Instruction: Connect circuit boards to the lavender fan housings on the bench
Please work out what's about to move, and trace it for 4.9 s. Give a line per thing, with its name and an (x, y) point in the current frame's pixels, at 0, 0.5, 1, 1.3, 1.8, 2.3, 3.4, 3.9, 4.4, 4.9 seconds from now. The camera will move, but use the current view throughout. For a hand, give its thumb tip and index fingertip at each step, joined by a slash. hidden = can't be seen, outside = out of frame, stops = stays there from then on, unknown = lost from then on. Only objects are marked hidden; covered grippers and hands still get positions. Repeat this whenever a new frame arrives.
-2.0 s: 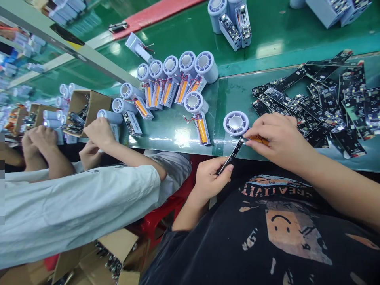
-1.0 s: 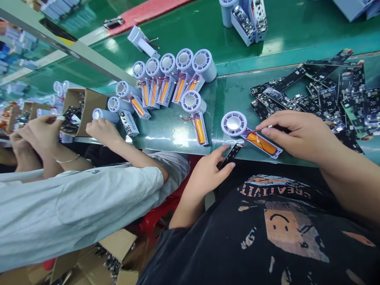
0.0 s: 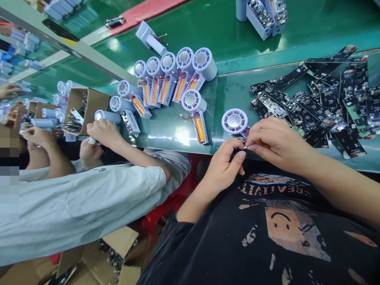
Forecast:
left hand: (244, 151)/(244, 151) (242, 151)/(242, 146) (242, 148)/(244, 137) (243, 149)/(248, 139) (245, 153)/(253, 139) (241, 157)/(245, 138) (248, 144)/(253, 147) (245, 149)/(245, 145) (241, 154)/(239, 130) (243, 152)/(243, 140)
right hand: (248, 143)/(246, 149) (251, 141)/(247, 145) (252, 142)/(251, 147) (251, 142)/(251, 147) (251, 140)/(250, 147) (264, 135)/(255, 136) (252, 140)/(248, 142) (253, 138)/(248, 142) (251, 138)/(246, 140) (251, 140)/(250, 144)

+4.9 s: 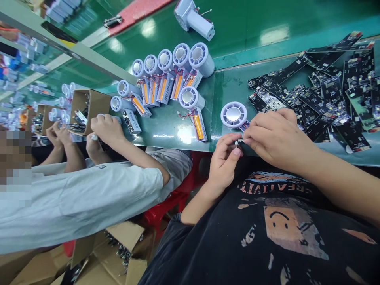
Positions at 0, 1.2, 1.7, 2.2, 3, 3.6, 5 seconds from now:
lavender fan housing with orange battery: (237, 119) (237, 119) (244, 126) (250, 121) (249, 119) (248, 125) (248, 121)
narrow black circuit board: (237, 145) (238, 154) (268, 145) (270, 153) (260, 146) (267, 142) (272, 137)
left hand: (239, 149)/(239, 136) (234, 159)/(239, 133) (253, 148)/(253, 123) (242, 136)/(247, 132) (241, 132)/(241, 135) (246, 124)/(261, 111) (243, 125)/(254, 105)
right hand: (247, 136)/(247, 140) (246, 153)/(254, 148) (257, 146)/(261, 155) (262, 148)/(257, 160) (255, 147)/(252, 155) (261, 143)/(260, 148) (269, 144)/(261, 124)

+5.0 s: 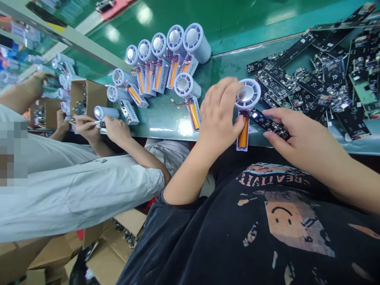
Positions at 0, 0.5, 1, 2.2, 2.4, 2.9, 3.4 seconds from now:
lavender fan housing with orange battery: (245, 109) (247, 121) (237, 122) (237, 121) (246, 128) (245, 129) (236, 119)
narrow black circuit board: (269, 125) (261, 120) (261, 132) (259, 130) (260, 130) (256, 129) (256, 129)
left hand: (240, 114)/(251, 91) (237, 116)/(256, 82) (235, 129)/(237, 104) (246, 134)/(250, 113) (253, 130)/(255, 124) (253, 129)/(256, 125) (246, 120)/(248, 77)
right hand: (266, 133)/(259, 113) (270, 128)/(265, 112) (270, 139)/(265, 126) (267, 135)/(260, 123) (269, 137)/(264, 124) (265, 144)/(257, 131) (265, 136)/(255, 132)

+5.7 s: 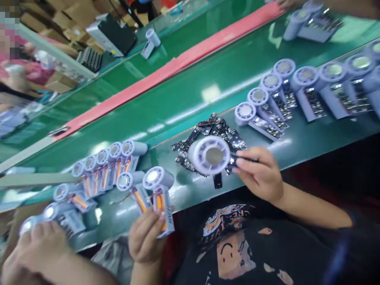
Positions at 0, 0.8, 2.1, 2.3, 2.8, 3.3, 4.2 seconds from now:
lavender fan housing with orange battery: (213, 156) (229, 136) (201, 155) stops
narrow black circuit board: (237, 161) (250, 140) (244, 144) stops
lavender fan housing with orange battery: (159, 194) (172, 186) (167, 189) (167, 189) (168, 190) (168, 192) (169, 199)
narrow black circuit board: hidden hidden (146, 215) (167, 198) hidden hidden hidden
left hand: (168, 214)/(169, 215) (175, 206)/(183, 197) (157, 205)/(163, 196) (168, 196)/(169, 193) (169, 197)/(174, 192) (166, 201)/(170, 201) (171, 201)/(176, 200)
right hand: (234, 170)/(231, 166) (247, 141)/(249, 135) unknown

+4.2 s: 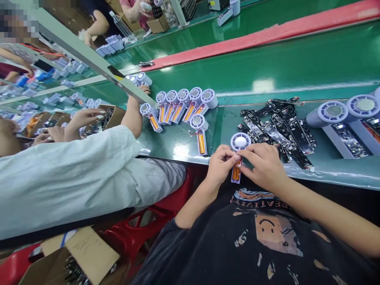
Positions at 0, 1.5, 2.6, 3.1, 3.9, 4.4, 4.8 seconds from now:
left hand: (242, 156)/(237, 158) (212, 112)/(210, 109) (237, 164)/(234, 165) (227, 163)/(231, 153) (230, 164)/(237, 155) (231, 162)/(229, 154) (232, 163)/(229, 155)
right hand: (238, 160)/(238, 155) (242, 159)/(236, 160) (238, 161)/(234, 162) (235, 158)/(238, 163) (233, 156)/(239, 164) (271, 138)/(277, 130) (248, 158)/(244, 161)

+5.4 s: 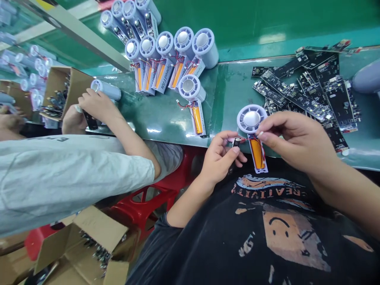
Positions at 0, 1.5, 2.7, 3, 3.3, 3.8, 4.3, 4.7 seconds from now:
narrow black circuit board: (236, 143) (237, 142) (241, 142) (243, 143) (243, 143) (244, 143) (247, 144) (242, 141)
left hand: (240, 147)/(235, 135) (241, 145)/(236, 137) (246, 147)/(235, 135) (246, 148)/(239, 139) (245, 147)/(238, 139) (246, 147)/(239, 139) (249, 149)/(243, 142) (242, 143)/(236, 138)
right hand: (258, 134)/(257, 132) (269, 152)/(265, 158) (248, 140)/(249, 146) (249, 139)/(252, 145) (251, 138)/(255, 146) (253, 139)/(251, 145) (250, 140)/(248, 144) (252, 141)/(251, 138)

